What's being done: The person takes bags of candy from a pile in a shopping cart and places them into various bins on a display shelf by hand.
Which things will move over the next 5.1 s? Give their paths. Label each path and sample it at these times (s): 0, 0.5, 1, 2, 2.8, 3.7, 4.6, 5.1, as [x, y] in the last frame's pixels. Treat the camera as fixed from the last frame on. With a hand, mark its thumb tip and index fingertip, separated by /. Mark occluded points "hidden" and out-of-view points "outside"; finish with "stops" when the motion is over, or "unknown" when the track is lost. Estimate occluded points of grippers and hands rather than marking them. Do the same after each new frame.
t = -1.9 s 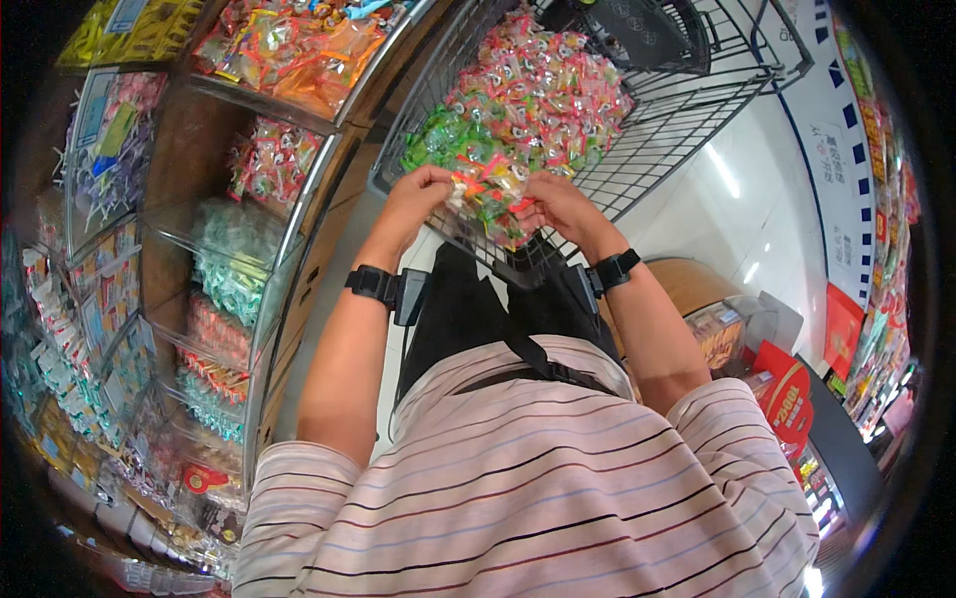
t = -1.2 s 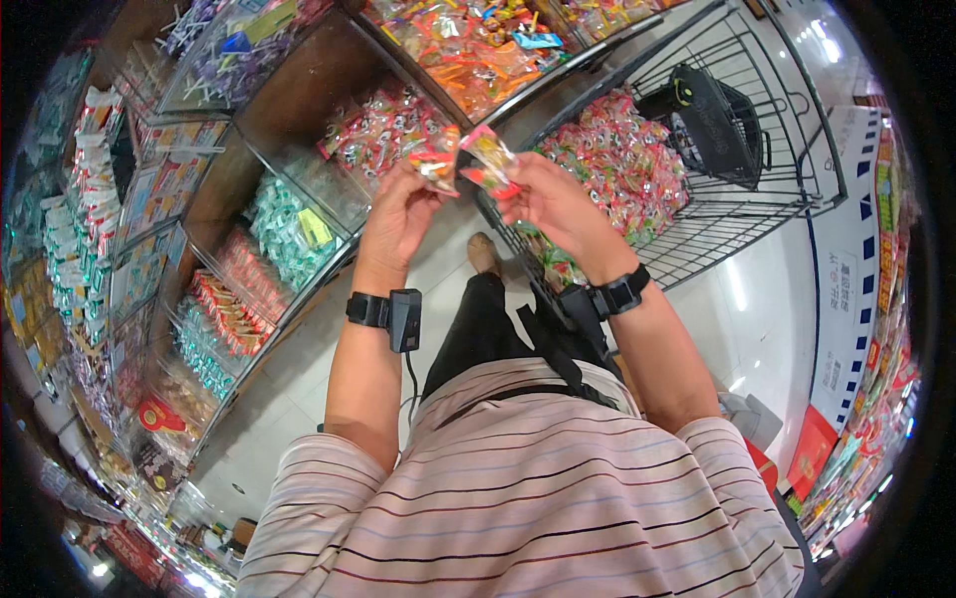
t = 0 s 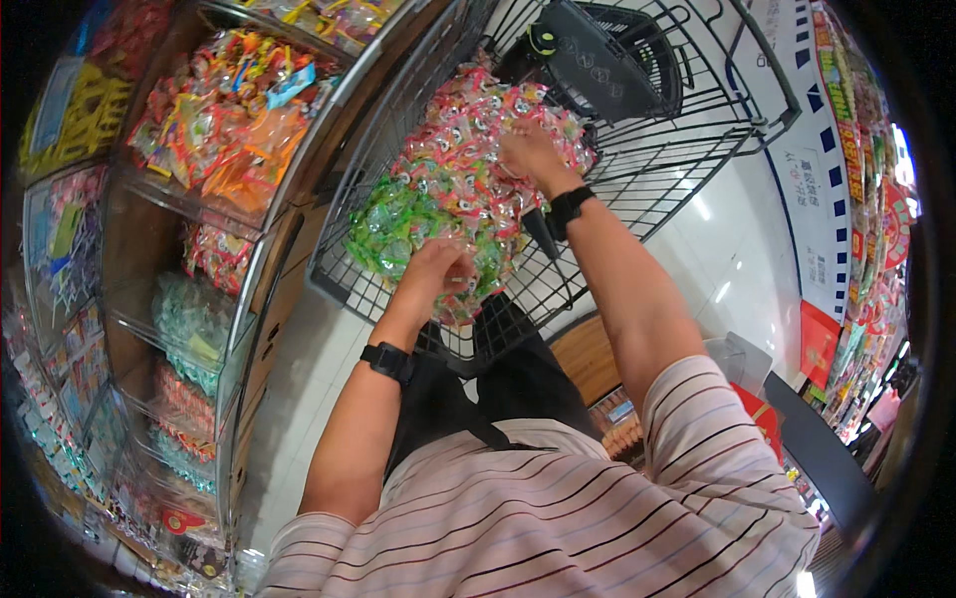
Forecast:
handful of pink panda candy packets: hidden hidden [481, 98] [460, 259] [346, 285] [211, 279] hidden hidden
left hand: [455, 244]/[463, 248] [454, 241]/[467, 241] [472, 244]/[482, 244] [451, 241]/[454, 208] [313, 259]/[323, 255] [190, 255]/[207, 243] [455, 250]/[462, 253] [471, 229]/[478, 234]
right hand: [499, 138]/[510, 129] [470, 107]/[477, 67] [484, 114]/[476, 95] [461, 250]/[448, 214] [354, 277]/[330, 260] [201, 272]/[213, 270] [511, 158]/[520, 157] [521, 140]/[548, 113]

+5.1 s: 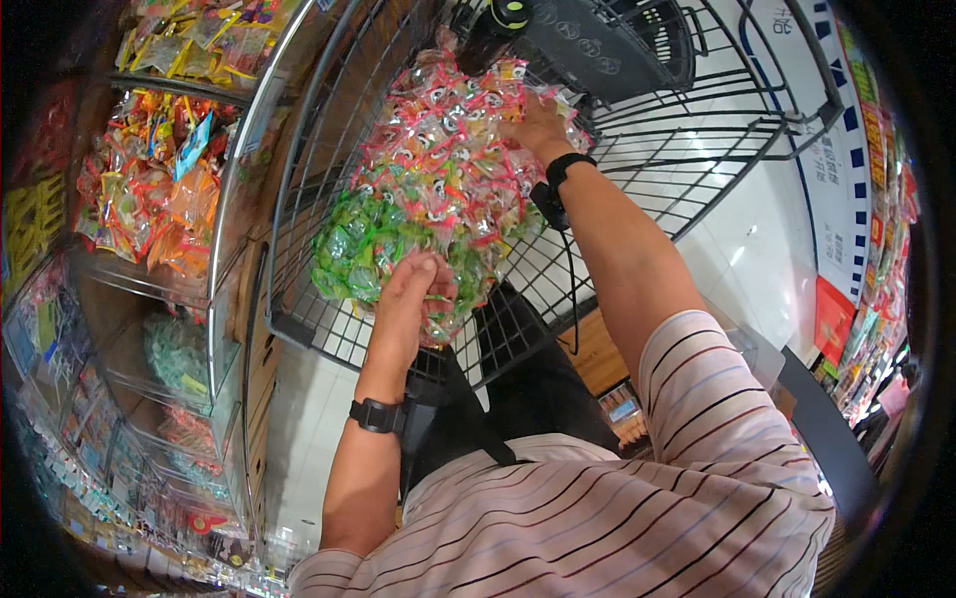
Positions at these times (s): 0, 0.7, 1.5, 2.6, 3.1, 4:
handful of pink panda candy packets: hidden [502, 135] [452, 304] [304, 397] [204, 392] hidden
left hand: [429, 261]/[441, 261] [450, 253]/[458, 256] [357, 266]/[424, 233] [269, 394]/[288, 335] [184, 404]/[179, 361] [242, 335]/[249, 312]
right hand: [498, 127]/[530, 90] [484, 145]/[496, 116] [491, 291]/[455, 252] [303, 410]/[294, 366] [216, 388]/[211, 357] [302, 288]/[309, 285]

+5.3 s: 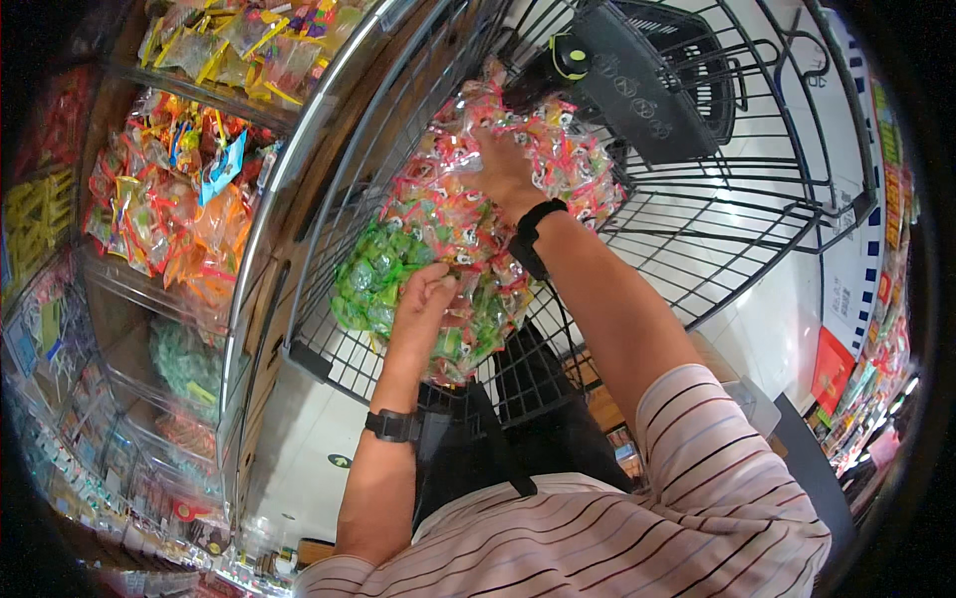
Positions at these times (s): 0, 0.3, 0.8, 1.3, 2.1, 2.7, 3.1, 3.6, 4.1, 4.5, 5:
handful of pink panda candy packets: hidden [477, 156] [484, 162] [459, 294] [366, 426] [298, 441] [205, 410] hidden hidden hidden hidden
left hand: [449, 279]/[451, 270] [454, 281]/[455, 272] [448, 295]/[454, 287] [403, 300]/[424, 262] [300, 432]/[354, 382] [271, 430]/[292, 398] [176, 417]/[181, 384] [169, 355]/[174, 326] [276, 364]/[295, 340] [383, 310]/[408, 302] [444, 312]/[462, 308]
right hand: [460, 179]/[478, 133] [452, 184]/[463, 138] [469, 173]/[475, 149] [474, 271]/[481, 223] [405, 441]/[387, 380] [291, 468]/[275, 419] [206, 472]/[203, 404] [291, 411]/[310, 365] [397, 305]/[410, 285] [517, 219]/[540, 194] [520, 207]/[548, 153]

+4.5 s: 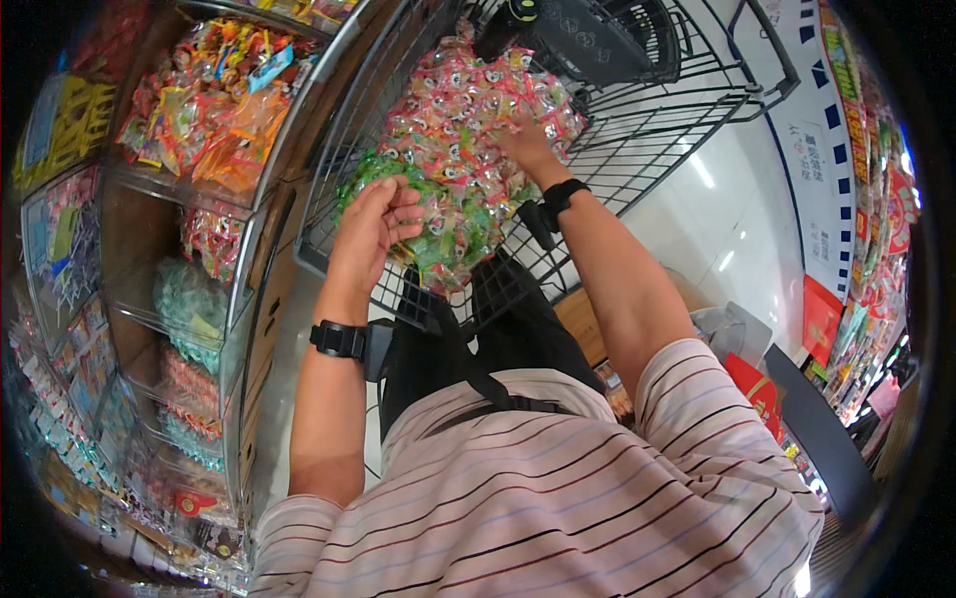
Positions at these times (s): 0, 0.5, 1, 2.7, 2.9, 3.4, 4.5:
handful of pink panda candy packets: hidden hidden [498, 125] [439, 235] [437, 243] [363, 259] hidden
left hand: [387, 180]/[405, 182] [436, 195]/[450, 198] [443, 199]/[455, 201] [402, 192]/[415, 170] [371, 204]/[397, 181] [300, 239]/[331, 214] [245, 257]/[257, 248]
right hand: [488, 137]/[506, 121] [491, 136]/[510, 92] [483, 146]/[494, 100] [440, 202]/[429, 201] [430, 205]/[420, 202] [342, 230]/[349, 236] [273, 216]/[278, 231]

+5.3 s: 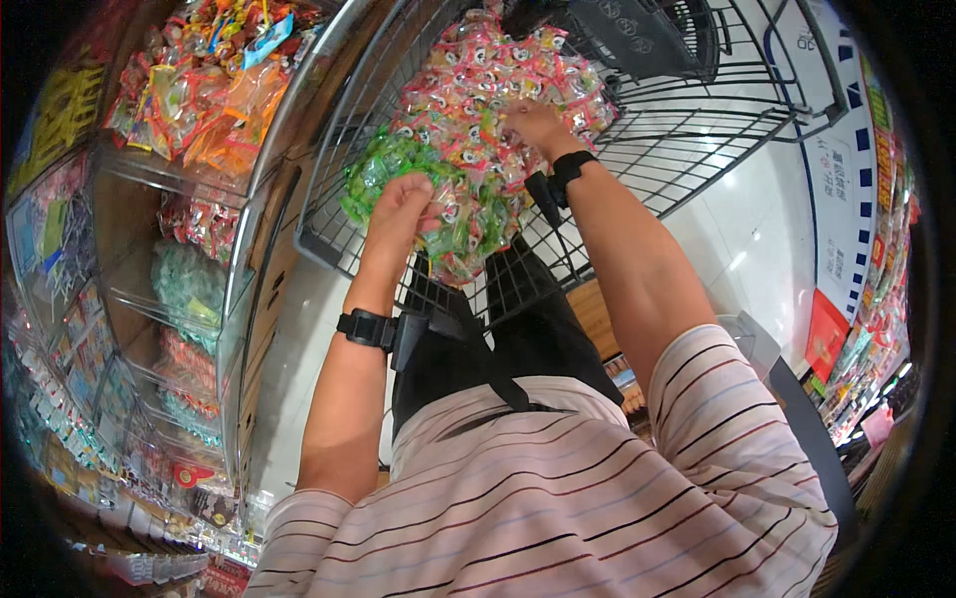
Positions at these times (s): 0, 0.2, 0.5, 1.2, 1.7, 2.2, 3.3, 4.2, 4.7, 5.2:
handful of pink and orange candy packets: hidden hidden hidden [488, 149] [493, 159] [503, 163] [377, 246] [312, 257] [240, 268] [193, 214]
left hand: [427, 183]/[430, 182] [435, 170]/[413, 151] [452, 182]/[435, 169] [459, 193]/[448, 186] [457, 198]/[451, 192] [428, 194]/[433, 189] [319, 223]/[348, 194] [261, 235]/[310, 212] [198, 265]/[215, 238] [161, 216]/[177, 193]
right hand: [498, 121]/[505, 110] [480, 138]/[490, 101] [476, 152]/[485, 108] [475, 155]/[490, 125] [491, 155]/[491, 147] [498, 151]/[499, 142] [378, 247]/[370, 211] [322, 270]/[323, 200] [244, 335]/[208, 262] [380, 250]/[390, 215]

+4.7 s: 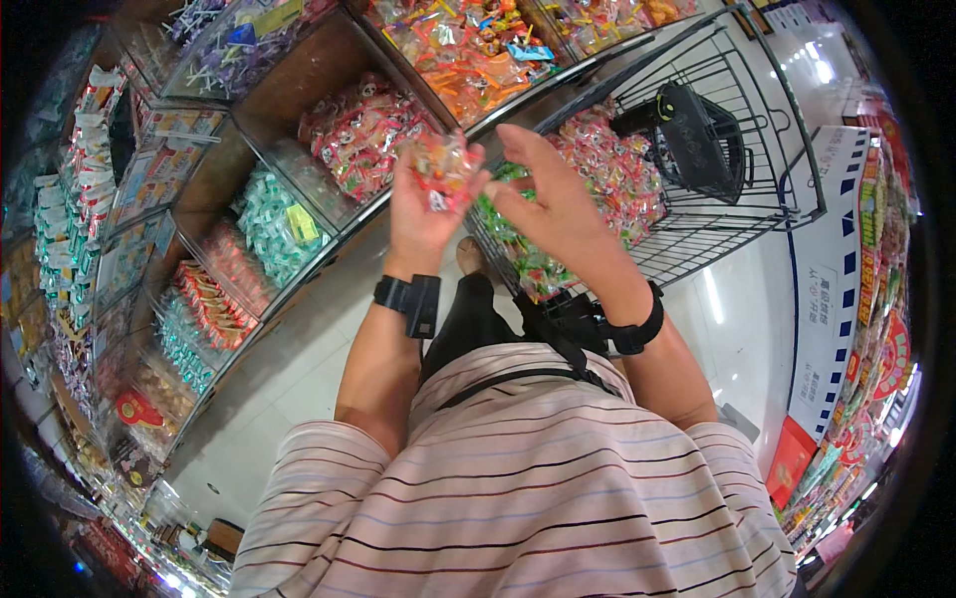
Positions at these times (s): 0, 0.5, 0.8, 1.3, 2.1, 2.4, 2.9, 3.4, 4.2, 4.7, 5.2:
handful of pink and orange candy packets: [445, 170] [375, 125] hidden hidden hidden hidden hidden hidden hidden hidden hidden
small bunch of pink candy packets: hidden hidden hidden hidden hidden hidden [621, 156] [617, 180] [575, 219] [575, 213] [608, 209]
pink panda candy packets: hidden hidden hidden hidden hidden hidden hidden hidden hidden [621, 172] [653, 177]
left hand: [405, 147]/[442, 137] [353, 104]/[370, 101] [390, 104]/[408, 102] [577, 208]/[576, 212] [586, 211]/[586, 216] [591, 208]/[590, 213] [588, 206]/[588, 213] [575, 187]/[573, 196] [568, 196]/[575, 198] [569, 190]/[574, 194] [608, 179]/[612, 181]
right hand: [496, 189]/[506, 127] [549, 215]/[551, 201] [578, 224]/[573, 220] [625, 194]/[630, 198] [610, 157]/[628, 138] [607, 159]/[624, 142] [615, 156]/[619, 147] [610, 171]/[607, 170] [605, 165]/[613, 148] [612, 161]/[612, 161] [657, 173]/[653, 170]

